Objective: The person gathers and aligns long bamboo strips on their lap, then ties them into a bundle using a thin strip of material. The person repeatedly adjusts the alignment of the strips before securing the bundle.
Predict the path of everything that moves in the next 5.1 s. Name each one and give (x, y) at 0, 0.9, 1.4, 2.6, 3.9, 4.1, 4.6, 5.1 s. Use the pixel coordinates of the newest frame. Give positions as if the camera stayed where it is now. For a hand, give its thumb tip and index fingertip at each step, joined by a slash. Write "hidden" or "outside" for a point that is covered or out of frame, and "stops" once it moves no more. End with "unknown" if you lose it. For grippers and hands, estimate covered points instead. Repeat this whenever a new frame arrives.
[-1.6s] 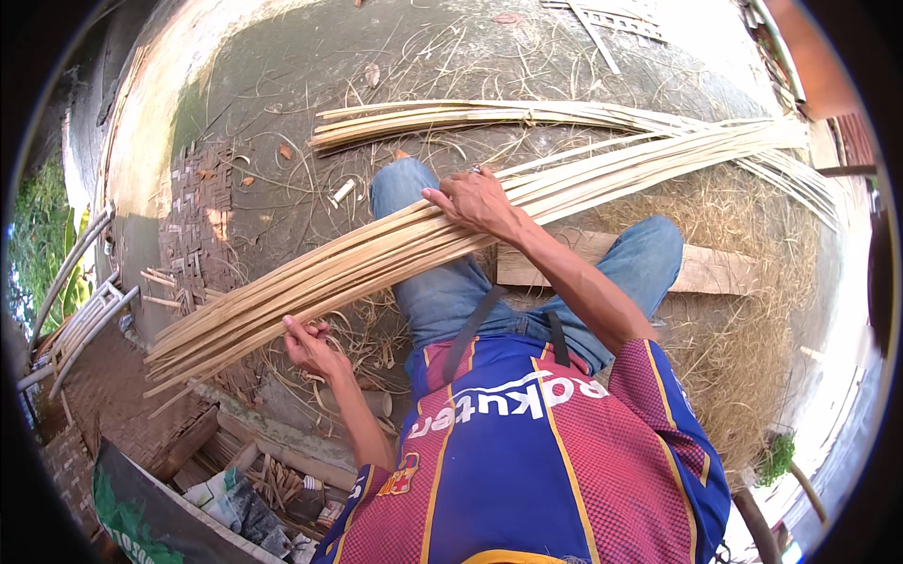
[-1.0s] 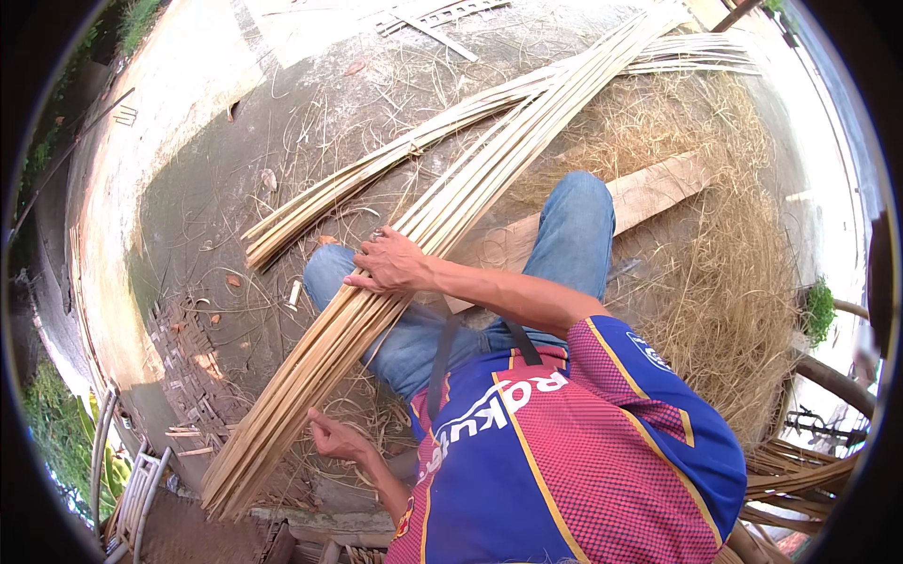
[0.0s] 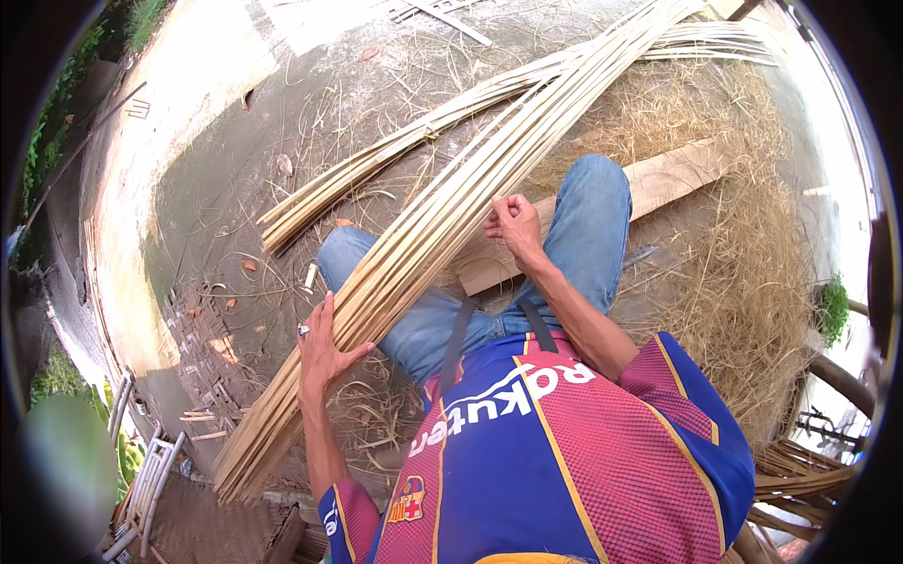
bundle of long bamboo strips: (420, 247) (412, 252) (402, 264) (398, 268) (461, 226) (465, 220) (444, 228) (429, 249)
left hand: (375, 349)/(329, 295) (368, 337)/(362, 321) (373, 336)/(368, 319) (368, 335)/(363, 319) (374, 369)/(359, 331) (376, 368)/(365, 343) (384, 331)/(355, 309) (402, 341)/(351, 283)
right hand: (494, 196)/(497, 207) (471, 200)/(484, 212) (420, 266)/(416, 262) (366, 210)/(367, 239) (491, 168)/(476, 169) (494, 170)/(485, 169) (514, 148)/(488, 145) (517, 147)/(501, 154)

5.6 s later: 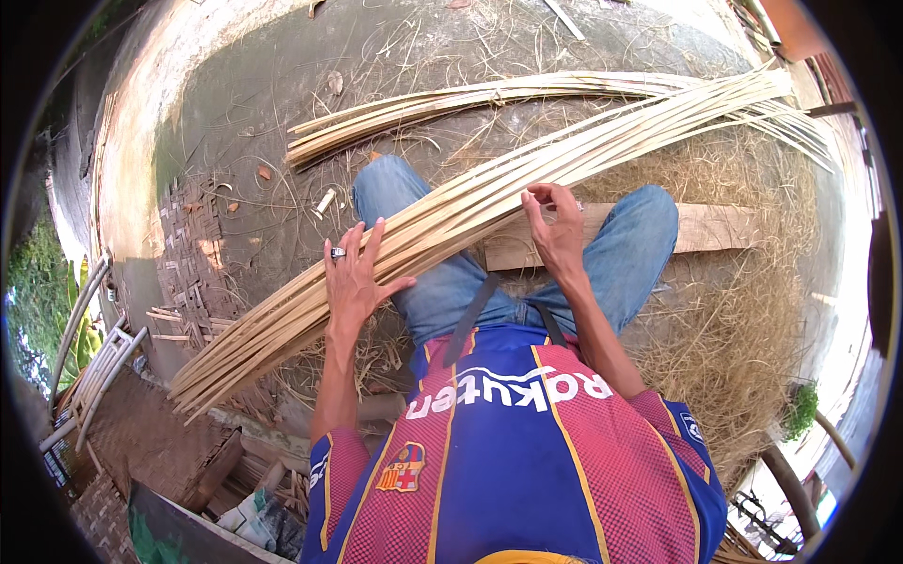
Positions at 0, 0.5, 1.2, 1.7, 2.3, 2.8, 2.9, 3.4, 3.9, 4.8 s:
bundle of long bamboo strips: (451, 219) (447, 220) (437, 228) (439, 221) (405, 241) (377, 261) (378, 262) (377, 261) (380, 258) (386, 254)
left hand: (415, 285)/(380, 222) (415, 279)/(382, 220) (412, 273)/(380, 223) (409, 271)/(380, 223) (407, 278)/(343, 215) (330, 326)/(343, 312) (299, 352)/(309, 343) (277, 361)/(287, 356) (258, 340)/(251, 342) (263, 321)/(262, 325)
right hand: (524, 198)/(532, 193) (447, 216)/(456, 212) (426, 198)/(429, 216) (442, 254)/(452, 251) (383, 254)/(393, 249) (379, 262)/(366, 235) (379, 271)/(361, 242) (386, 280)/(358, 266) stops

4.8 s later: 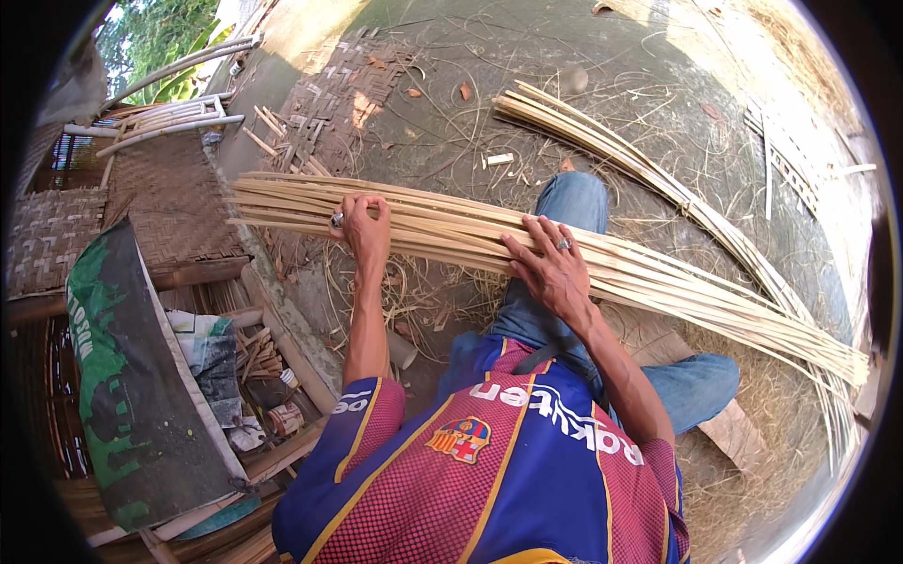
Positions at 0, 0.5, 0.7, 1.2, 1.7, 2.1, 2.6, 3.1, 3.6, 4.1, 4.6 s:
bundle of long bamboo strips: (533, 247) (534, 247) (534, 247) (528, 247) (529, 244) (530, 252) (496, 240) (500, 248) (500, 252) (510, 247) (551, 249)
thin bamboo tying strip: hidden hidden hidden hidden hidden (355, 295) (355, 295) (355, 295) (351, 299) (324, 320) (520, 252)
left hand: (381, 203)/(377, 205) (420, 202)/(408, 209) (421, 201)/(412, 208) (360, 257)/(372, 254) (346, 228)/(376, 193) (358, 207)/(373, 187) (373, 211)/(388, 192) (415, 309)/(422, 312) (365, 332)/(363, 329) (315, 338)/(307, 336) (509, 198)/(518, 189)

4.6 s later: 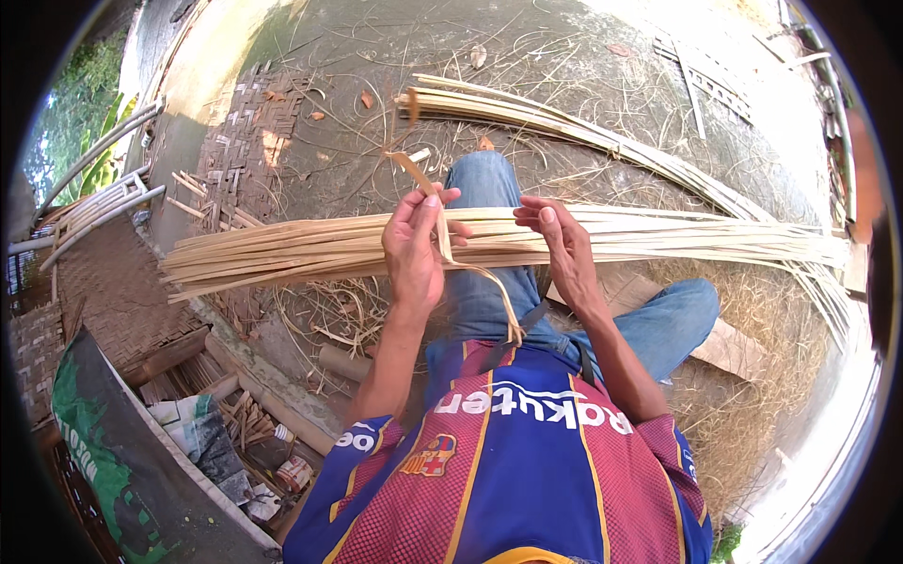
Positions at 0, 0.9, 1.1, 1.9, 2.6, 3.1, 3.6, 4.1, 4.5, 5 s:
bundle of long bamboo strips: (487, 237) (511, 236) (511, 237) (498, 240) (494, 249) (488, 265) (486, 282) (489, 277) (485, 268) (487, 244)
thin bamboo tying strip: (449, 257) (637, 292) (584, 290) (509, 280) (486, 275) (461, 265) (448, 272) (446, 259) (458, 246) (470, 229)
left hand: (429, 200)/(436, 187) (429, 248)/(414, 221) (435, 251)/(422, 242) (432, 270)/(442, 256) (439, 279)/(453, 253) (446, 295)/(459, 264) (447, 314)/(456, 287) (454, 307)/(446, 291) (467, 288)/(459, 251) (480, 248)/(467, 236)
right hand: (539, 212)/(523, 204) (619, 284)/(613, 288) (563, 271)/(560, 277) (468, 272)/(461, 273) (498, 277)/(491, 273) (485, 244)/(488, 243) (466, 263)/(485, 280) (461, 236)/(471, 264) (463, 233)/(473, 257) (473, 223)/(482, 224)

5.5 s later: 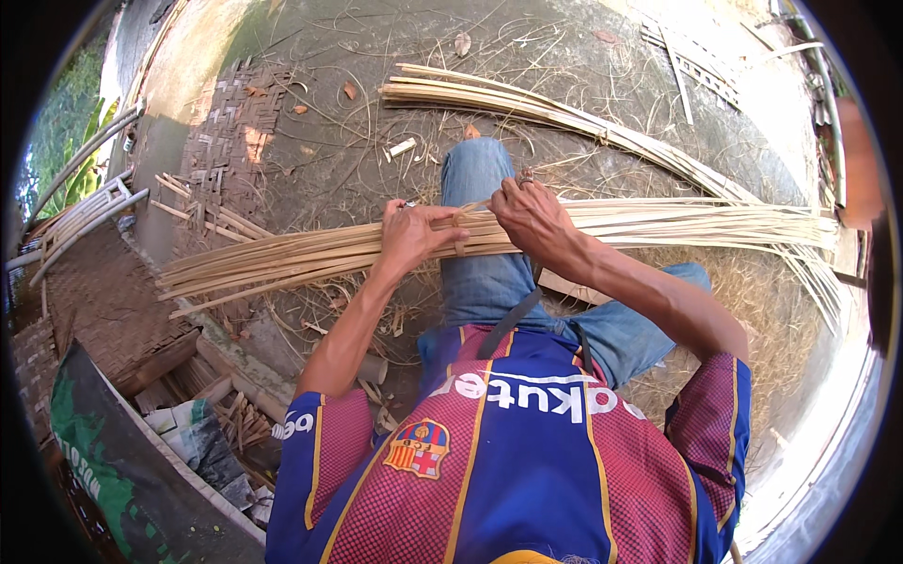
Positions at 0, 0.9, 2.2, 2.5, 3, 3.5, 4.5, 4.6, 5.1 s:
thin bamboo tying strip: (464, 216) (465, 236) (466, 236) (457, 209) (466, 231) stops
left hand: (469, 236)/(454, 217) (472, 233)/(461, 216) (471, 236)/(460, 215) (472, 246)/(447, 197) (408, 261)/(401, 212) (407, 260)/(400, 211) (453, 238)/(468, 219) (451, 234)/(466, 221) (454, 228)/(466, 214)
right hand: (507, 215)/(509, 208) (489, 260)/(489, 259) (476, 261)/(485, 261) (446, 165)/(465, 174) (503, 256)/(506, 252) (423, 187)/(443, 189) (462, 253)/(477, 259) (468, 250)/(477, 250) (483, 246)/(474, 241)

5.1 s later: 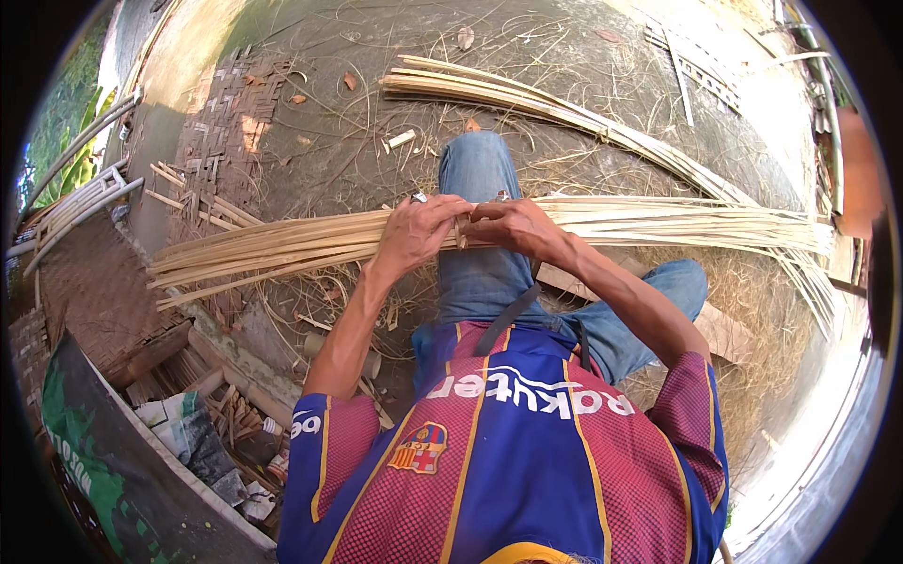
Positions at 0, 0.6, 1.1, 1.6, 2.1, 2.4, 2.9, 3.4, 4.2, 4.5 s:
left hand: (453, 221)/(466, 207) (438, 237)/(413, 216) (465, 254)/(449, 226) (449, 253)/(454, 224) (450, 256)/(456, 226) (453, 257)/(454, 226) (448, 259)/(450, 227) (456, 263)/(453, 226) (458, 265)/(454, 227) (452, 262)/(446, 229)
right hand: (483, 240)/(474, 234) (477, 220)/(464, 217) (483, 233)/(467, 223) (478, 230)/(469, 221) (477, 222)/(463, 197) (468, 219)/(462, 197) (472, 228)/(459, 203) (470, 220)/(454, 198) (468, 223)/(462, 197) (469, 223)/(469, 201)

